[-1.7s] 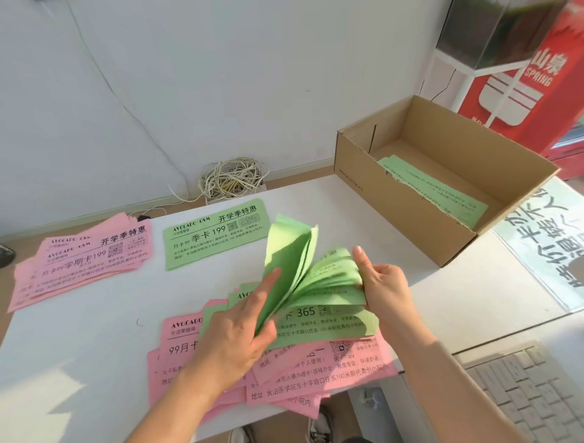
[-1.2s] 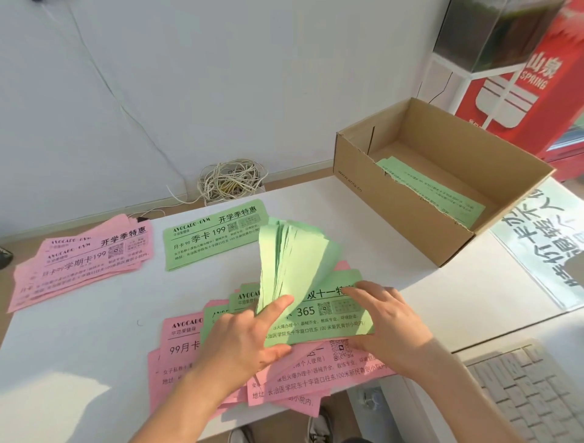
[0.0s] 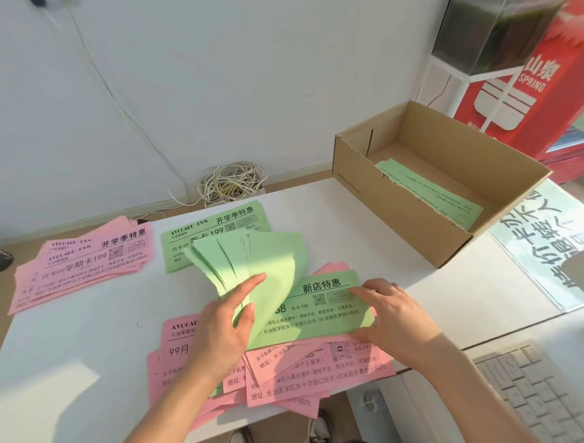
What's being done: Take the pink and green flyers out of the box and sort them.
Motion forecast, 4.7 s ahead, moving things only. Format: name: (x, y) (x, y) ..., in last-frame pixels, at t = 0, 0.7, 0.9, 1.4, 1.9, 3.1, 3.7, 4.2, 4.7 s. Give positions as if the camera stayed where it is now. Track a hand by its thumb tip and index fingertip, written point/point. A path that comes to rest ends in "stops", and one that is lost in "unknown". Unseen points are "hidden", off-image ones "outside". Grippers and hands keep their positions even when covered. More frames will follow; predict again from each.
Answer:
stack of green 365 annual-card flyers: (255, 274) (275, 292) (276, 292) (267, 277) (276, 295) (261, 283) (294, 277) (299, 314) (313, 286)
stack of green 88 monthly-card flyers: (306, 309) hidden hidden hidden hidden (303, 311) (286, 322) stops
left hand: (258, 306)/(268, 273) (278, 330)/(269, 286) (271, 316)/(272, 280) (277, 322)/(278, 314) (274, 315)/(268, 317) (269, 318)/(267, 318) (273, 318)/(293, 280) (275, 351)/(316, 350) (212, 269)/(215, 240)
right hand: (347, 323)/(345, 279) (365, 272)/(352, 293) (363, 296)/(359, 301) (360, 285)/(361, 301) (366, 271)/(354, 283) (367, 298)/(361, 293) (316, 309)/(309, 294) (328, 293)/(328, 283) (350, 280)/(349, 231)

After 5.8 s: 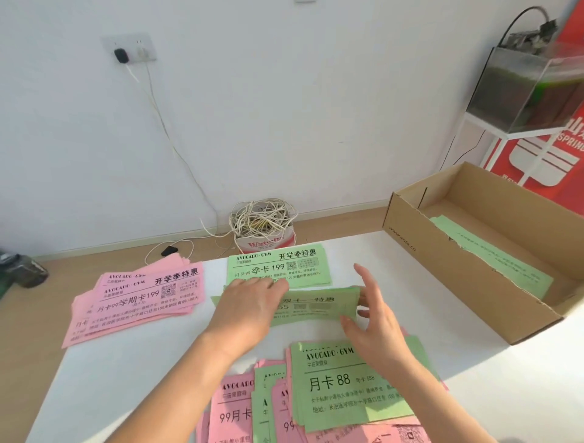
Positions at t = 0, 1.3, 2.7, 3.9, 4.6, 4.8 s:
stack of green 365 annual-card flyers: (292, 306) (264, 336) stops
stack of green 88 monthly-card flyers: (358, 384) (390, 408) (387, 394) (365, 362) (386, 357) (372, 363)
stack of pink 365 annual-card flyers: hidden hidden outside outside (428, 425) (514, 405)
left hand: (266, 299)/(281, 291) outside/(386, 394) (379, 418)/(374, 416) (352, 402)/(367, 359) (355, 413)/(375, 357) (279, 405)/(340, 348)
right hand: (343, 316)/(351, 264) (424, 418)/(416, 361) (455, 406)/(453, 366) outside (433, 438)/(474, 424) (507, 422)/(553, 425)

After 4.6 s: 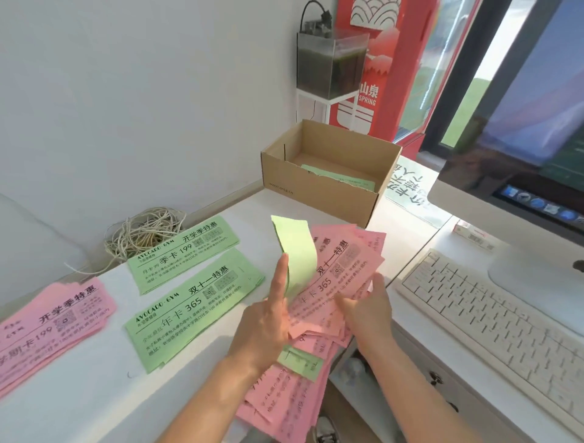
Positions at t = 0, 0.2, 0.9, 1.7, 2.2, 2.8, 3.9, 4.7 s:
stack of green 88 monthly-card flyers: (294, 260) (288, 272) (219, 381) (233, 377) (228, 360) stops
stack of pink 365 annual-card flyers: (328, 279) (367, 246) (323, 265) (323, 265) (333, 249) (353, 240) (342, 230) (333, 215)
stack of pink anniversary flyers: (333, 315) (385, 261) (353, 280) (353, 280) (359, 276) (376, 273) (333, 263) (333, 263)
pile of pink 99 monthly-card flyers: (283, 393) (283, 393) (283, 393) (283, 393) (310, 283) (305, 280) (308, 295) (308, 295)
open cardboard box: (328, 171) (328, 171) (328, 171) (328, 171) (328, 171) (320, 166) (308, 176) (308, 176)
left hand: (286, 303)/(282, 251) (230, 331)/(259, 264) outside/(204, 423) outside/(220, 403) (340, 302)/(325, 266) (349, 296)/(357, 254) (343, 265)/(328, 241) (348, 245)/(332, 221)
right hand: (338, 295)/(356, 273) (372, 265)/(390, 251) (269, 336)/(251, 311) (291, 333)/(277, 310) (364, 221)/(363, 183) (385, 179)/(385, 180) (375, 242)/(369, 222) (372, 223)/(371, 221)

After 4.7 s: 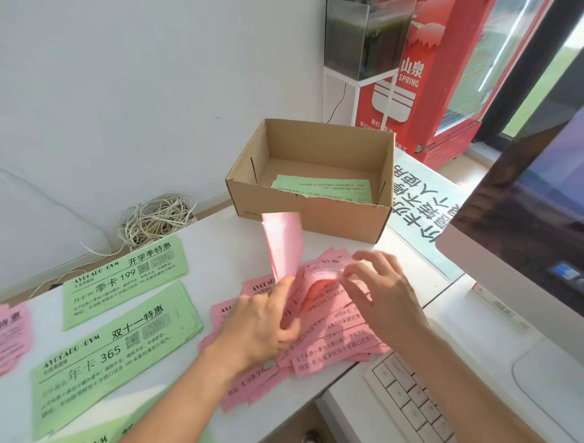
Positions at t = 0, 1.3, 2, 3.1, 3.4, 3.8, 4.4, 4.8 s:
stack of pink 365 annual-card flyers: (287, 265) (305, 275) (276, 254) (93, 357) (20, 418) (41, 426) (7, 428) (7, 428)
stack of pink anniversary flyers: (336, 338) (336, 338) (336, 338) (336, 338) (336, 338) (336, 338) (336, 338) (314, 311)
left hand: (303, 308)/(293, 267) (299, 306)/(310, 280) (262, 296)/(246, 246) outside outside outside outside (302, 352)/(296, 316)
right hand: (345, 278)/(346, 272) (345, 285)/(339, 275) (338, 282)/(343, 274) (22, 412)/outside outside outside (188, 408)/(179, 367) (335, 341)/(319, 293)

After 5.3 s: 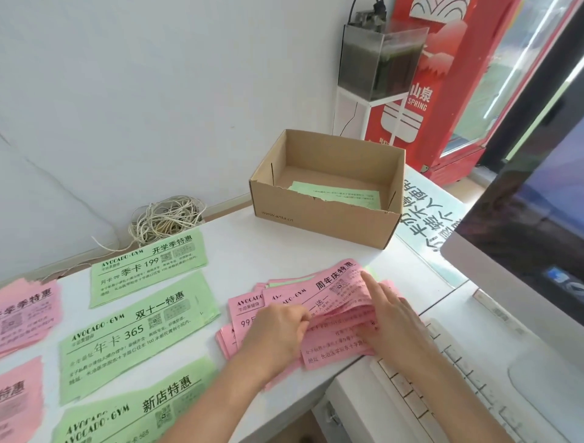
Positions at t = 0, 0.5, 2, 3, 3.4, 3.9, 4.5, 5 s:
stack of pink anniversary flyers: (324, 301) (327, 299) (332, 305) (331, 298) (328, 295) (329, 295) (289, 278) (312, 293)
left hand: (310, 314)/(313, 314) (300, 314)/(321, 288) (333, 340)/(316, 317) (325, 354)/(322, 319) (314, 322)/(332, 302) (324, 334)/(321, 293) (285, 290)/(277, 311) (314, 303)/(294, 273)
right hand: (356, 325)/(364, 266) (375, 306)/(360, 287) (336, 327)/(333, 322) (354, 319)/(347, 313) (366, 309)/(368, 266) (384, 280)/(376, 263) (388, 284)/(377, 268) (391, 263)/(374, 281)

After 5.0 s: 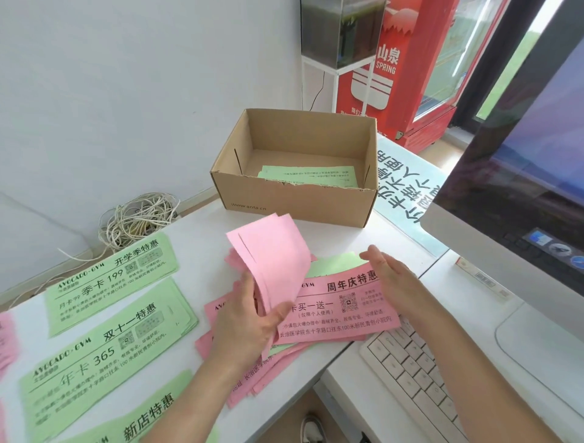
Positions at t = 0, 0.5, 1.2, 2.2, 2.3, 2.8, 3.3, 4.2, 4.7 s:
stack of pink anniversary flyers: (292, 288) (317, 297) (141, 358) outside outside outside outside hidden hidden
stack of green 88 monthly-card flyers: (330, 267) (330, 267) (330, 267) (330, 267) (330, 267) (330, 267) (330, 267) (303, 290) (311, 285)
left hand: (294, 299)/(271, 268) (295, 337)/(308, 325) (100, 380)/(93, 368) outside outside outside outside (294, 336)/(275, 291) (282, 301)/(283, 305)
right hand: (371, 245)/(355, 265) (355, 277)/(358, 256) (269, 298)/(247, 299) outside outside outside outside/(79, 435) (310, 321)/(305, 288) (366, 270)/(362, 255)

